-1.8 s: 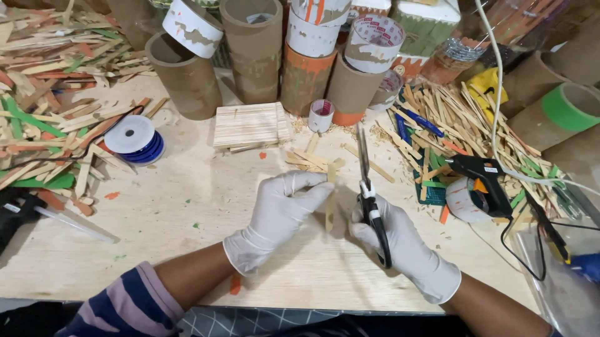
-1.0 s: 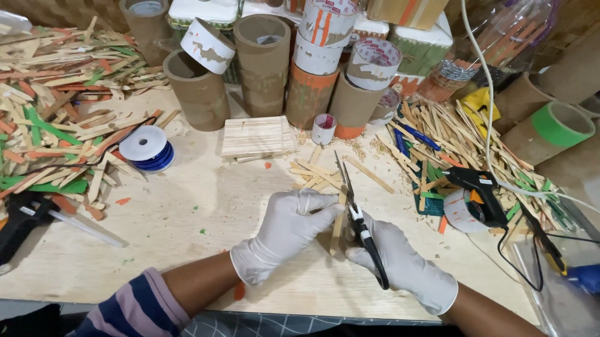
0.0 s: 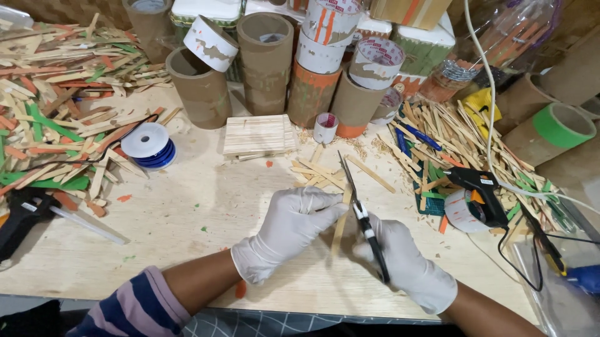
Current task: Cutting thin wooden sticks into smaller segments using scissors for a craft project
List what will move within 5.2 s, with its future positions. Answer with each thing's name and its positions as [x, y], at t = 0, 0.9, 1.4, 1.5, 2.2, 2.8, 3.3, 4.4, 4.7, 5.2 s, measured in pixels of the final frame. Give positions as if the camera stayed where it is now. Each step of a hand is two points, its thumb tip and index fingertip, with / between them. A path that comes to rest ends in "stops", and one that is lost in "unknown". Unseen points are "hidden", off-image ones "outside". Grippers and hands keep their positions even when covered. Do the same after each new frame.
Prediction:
black and white scissors: [361, 214] [359, 217] [358, 217] [358, 216] [360, 217] [360, 215] [363, 212] [431, 175] [443, 172] [398, 181]
flat wooden craft stick: [341, 221] [334, 193] [333, 221] [333, 221] [338, 223] [338, 228] [339, 223] [369, 210] [379, 202] [334, 137]
left hand: [344, 210]/[343, 203] [335, 195]/[335, 188] [338, 205]/[339, 199] [338, 205]/[340, 199] [340, 205]/[341, 203] [341, 208]/[342, 205] [344, 208]/[344, 206] [343, 239]/[356, 237] [345, 220]/[358, 206] [315, 165]/[321, 168]
right hand: [356, 253]/[368, 249] [344, 247]/[350, 238] [346, 247]/[349, 234] [347, 247]/[349, 235] [357, 251]/[359, 240] [357, 252]/[357, 235] [358, 243]/[364, 238] [372, 209]/[398, 191] [382, 200]/[405, 191] [369, 205]/[369, 201]

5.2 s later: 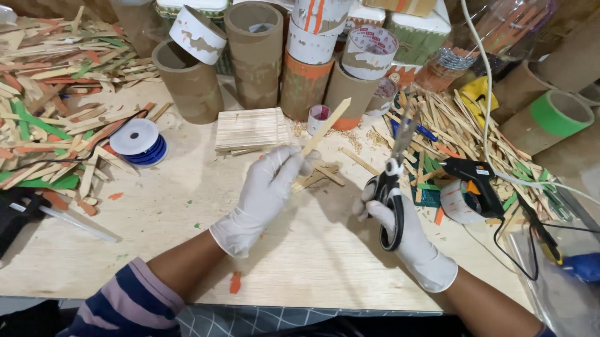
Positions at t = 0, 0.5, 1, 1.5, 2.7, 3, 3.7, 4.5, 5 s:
black and white scissors: [392, 173] [355, 201] [355, 198] [353, 198] [346, 207] stops
flat wooden craft stick: [324, 129] [331, 131] [343, 163] [337, 166] [333, 176] [332, 176] [329, 177] [330, 181] [323, 185]
left hand: [305, 159]/[312, 162] [303, 159]/[306, 153] [309, 174]/[312, 172] [310, 158]/[322, 162] [321, 187]/[322, 182] [320, 185]/[322, 188] [319, 184]/[320, 190] [322, 188]/[321, 197] [322, 196]/[322, 192]
right hand: [362, 198]/[363, 194] [342, 240]/[350, 226] [343, 233]/[351, 229] [340, 231]/[347, 232] [341, 242]/[348, 231] [340, 236]/[348, 230] [344, 233]/[346, 227] [346, 231]/[347, 230] [339, 225]/[351, 239]

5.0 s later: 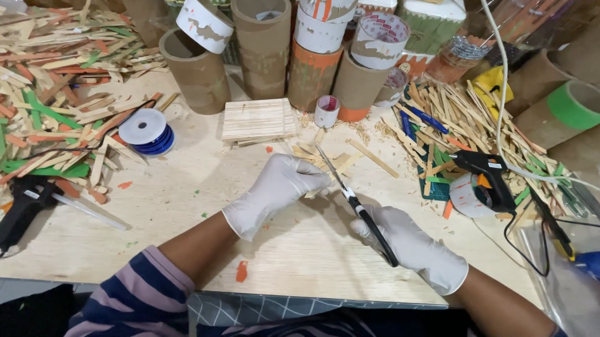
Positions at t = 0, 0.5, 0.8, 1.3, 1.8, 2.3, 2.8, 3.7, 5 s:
black and white scissors: [352, 198] [356, 182] [393, 146] [384, 156] [384, 182] [363, 185] [362, 191] stops
flat wooden craft stick: [330, 176] [312, 157] hidden hidden hidden hidden hidden hidden hidden
flat wooden craft stick: [373, 158] [373, 158] [373, 158] [358, 170] [343, 181] [333, 176] [338, 189] [340, 193] [342, 196]
left hand: [328, 187]/[329, 183] [310, 164]/[311, 161] [304, 165]/[306, 156] [308, 152]/[308, 146] [343, 193]/[343, 187] [336, 184]/[339, 170] [341, 199]/[344, 179] [341, 202]/[343, 182] [344, 206]/[346, 186]
right hand: [345, 217]/[357, 231] [351, 208]/[371, 210] [395, 165]/[409, 168] [394, 176]/[407, 165] [346, 210]/[361, 200] [353, 214]/[356, 218] [356, 222]/[351, 222] [355, 223]/[351, 223] [358, 224]/[362, 218]

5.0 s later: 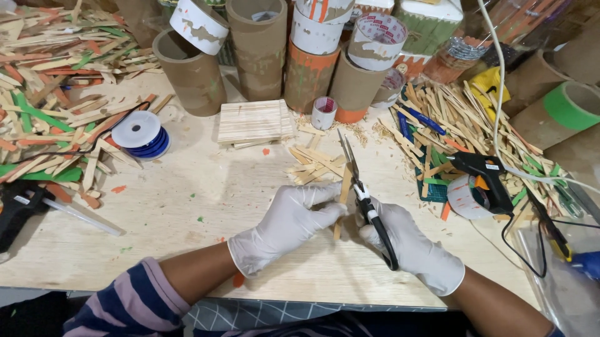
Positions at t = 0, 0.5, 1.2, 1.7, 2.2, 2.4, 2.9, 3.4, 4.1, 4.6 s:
flat wooden craft stick: [342, 201] [342, 204] [345, 205] [316, 168] [321, 175] [323, 186] [333, 211] stops
left hand: [343, 209]/[345, 190] [342, 211]/[345, 190] [343, 211]/[346, 192] [325, 182]/[335, 173] [327, 171]/[330, 167] [329, 181]/[330, 173] [341, 201]/[337, 182] stops
right hand: [358, 228]/[361, 222] [351, 231]/[363, 219] [361, 224]/[370, 220] [351, 218]/[359, 219] [347, 228]/[357, 222] [344, 229]/[351, 225] [353, 239]/[348, 231] [357, 234]/[354, 229] [362, 237]/[353, 235] [370, 240]/[353, 237]

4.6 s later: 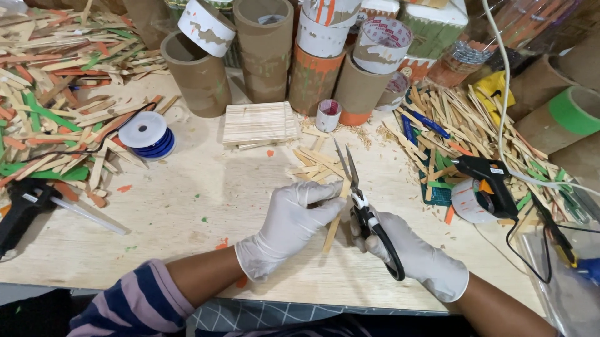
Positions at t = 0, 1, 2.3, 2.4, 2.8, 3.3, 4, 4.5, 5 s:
black and white scissors: [361, 205] [363, 205] [369, 190] [376, 179] [419, 165] [422, 174] [375, 190] [359, 204] [361, 205]
flat wooden craft stick: [337, 216] [339, 216] [337, 207] [334, 191] [359, 202] [364, 223] [332, 190] [339, 205] [339, 209]
left hand: [341, 203]/[341, 186] [342, 202]/[345, 190] [344, 194]/[338, 181] [336, 184]/[333, 172] [343, 220]/[357, 220] [347, 231]/[359, 232] [339, 189]/[332, 172] [348, 205]/[341, 188] [346, 210]/[339, 193]
right hand: [374, 241]/[357, 239] [355, 237]/[364, 230] [356, 219]/[361, 218] [361, 204]/[361, 214] [368, 199]/[379, 191] [370, 200]/[389, 193] [353, 219]/[359, 214] [348, 237]/[354, 227] [350, 237]/[352, 228]

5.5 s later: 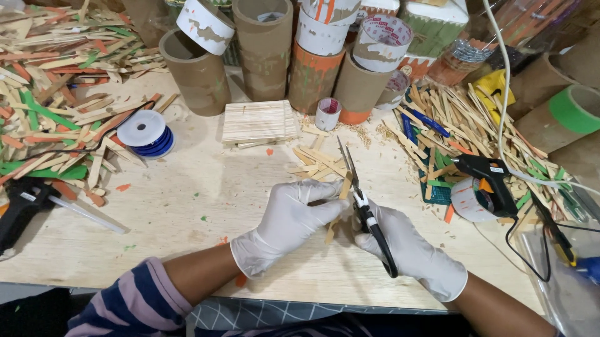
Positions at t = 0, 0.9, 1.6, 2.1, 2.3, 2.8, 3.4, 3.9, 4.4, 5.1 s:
black and white scissors: [362, 204] [363, 203] [372, 189] [359, 201] [359, 203] [358, 205] [359, 208] [358, 206] [361, 208] [388, 173]
flat wooden craft stick: [338, 208] [339, 211] [329, 183] [333, 183] [339, 204] [340, 211] [341, 215] [340, 213] [343, 218] [330, 179]
left hand: [345, 208]/[339, 192] [347, 209]/[342, 190] [339, 190]/[344, 183] [335, 182]/[340, 181] [338, 194]/[340, 189] [342, 196]/[339, 212] [342, 197]/[335, 216] [342, 198]/[338, 215] [344, 202]/[348, 212] [341, 187]/[343, 178]
right hand: [352, 236]/[355, 227] [351, 242]/[360, 227] [352, 229]/[361, 222] [345, 234]/[351, 221] [350, 237]/[351, 225] [360, 207]/[350, 208] [356, 240]/[351, 221] [355, 240]/[348, 218] [358, 243]/[352, 215] [357, 202]/[364, 203]

